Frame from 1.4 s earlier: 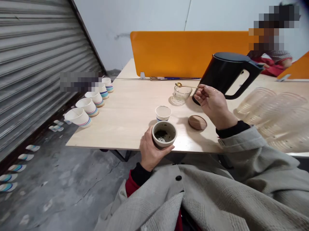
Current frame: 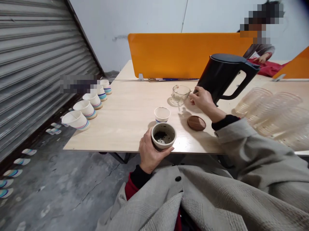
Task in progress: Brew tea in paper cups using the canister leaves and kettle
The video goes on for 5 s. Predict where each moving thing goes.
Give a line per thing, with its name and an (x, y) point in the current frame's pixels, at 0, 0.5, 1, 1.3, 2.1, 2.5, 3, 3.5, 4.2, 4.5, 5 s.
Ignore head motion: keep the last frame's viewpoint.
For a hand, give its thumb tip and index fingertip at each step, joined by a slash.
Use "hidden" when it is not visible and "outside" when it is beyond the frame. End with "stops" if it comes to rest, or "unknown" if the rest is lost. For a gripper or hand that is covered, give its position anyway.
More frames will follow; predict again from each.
beige ceramic tea canister: (163, 138) (167, 137) (165, 140) (162, 139) (142, 114) (159, 96) (164, 99) (164, 100) (170, 103) (172, 104) (173, 105)
round wooden lid: (196, 123) (195, 124) (177, 135) (168, 136) (138, 107) (160, 87) (165, 93) (165, 93) (171, 97) stops
white paper cup with blue stripes: (162, 116) (162, 116) (162, 116) (162, 116) (162, 116) (162, 116) (162, 116) (161, 116) (178, 127) stops
left hand: (172, 147)/(153, 127) (176, 146)/(157, 125) (179, 149)/(162, 127) (177, 147)/(161, 127) (148, 123)/(128, 106) (164, 99)/(153, 88) (169, 105)/(160, 93) (169, 105)/(160, 93) (174, 109)/(167, 95) (176, 111)/(169, 95) (167, 110)/(158, 92)
right hand: (185, 92)/(187, 90) (187, 128)/(188, 115) (166, 145)/(164, 122) (158, 147)/(159, 127) (202, 134)/(192, 125) (175, 131)/(176, 116) (158, 131)/(164, 111) (156, 126)/(160, 110) (174, 133)/(179, 121) (173, 133)/(178, 121) (176, 137)/(181, 120)

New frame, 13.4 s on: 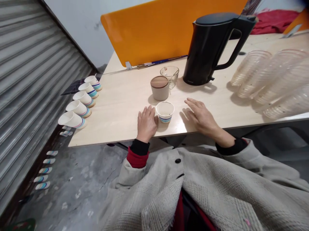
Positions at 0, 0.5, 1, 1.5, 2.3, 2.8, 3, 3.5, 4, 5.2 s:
small gold spoon: hidden hidden hidden hidden hidden hidden (184, 95) (187, 87) (189, 104) (193, 109)
right hand: (187, 111)/(182, 103) (199, 119)/(195, 108) (201, 108)/(202, 101) (198, 110)/(196, 111) (186, 102)/(182, 103) (180, 104)/(179, 90) (176, 115)/(179, 105) stops

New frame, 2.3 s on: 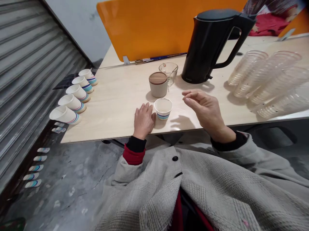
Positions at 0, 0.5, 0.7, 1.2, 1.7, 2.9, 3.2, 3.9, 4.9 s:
small gold spoon: hidden hidden (182, 93) (186, 84) (187, 101) (191, 106) (188, 107) (178, 105) (171, 76)
right hand: (184, 99)/(180, 100) (179, 101)/(178, 87) (174, 113)/(177, 102) stops

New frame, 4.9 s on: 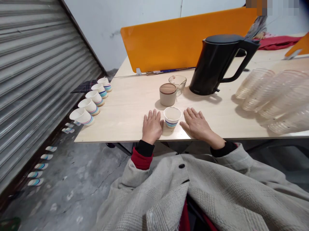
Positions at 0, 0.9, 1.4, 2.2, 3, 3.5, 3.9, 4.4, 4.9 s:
small gold spoon: (181, 88) (181, 88) (181, 88) (181, 88) (182, 85) (188, 73) (189, 100) (179, 113) (180, 114)
right hand: (181, 122)/(185, 112) (181, 122)/(185, 112) (181, 122)/(184, 112) (181, 122)/(185, 112) (181, 83)/(183, 80) (197, 70)/(193, 72) (203, 97)/(197, 100) (181, 110)/(178, 113) (179, 110)/(178, 114)

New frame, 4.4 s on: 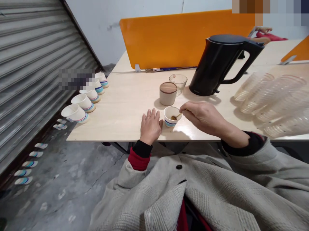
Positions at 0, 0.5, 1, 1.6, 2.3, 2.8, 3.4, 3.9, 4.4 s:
small gold spoon: (181, 114) (181, 114) (180, 114) (181, 115) (191, 73) (184, 83) stops
right hand: (182, 111)/(179, 114) (180, 111)/(178, 115) (179, 110)/(179, 116) (181, 109)/(181, 115) (201, 72)/(196, 73) (185, 83)/(185, 81) (169, 126)/(169, 116) (179, 121)/(183, 110) (180, 122)/(184, 111)

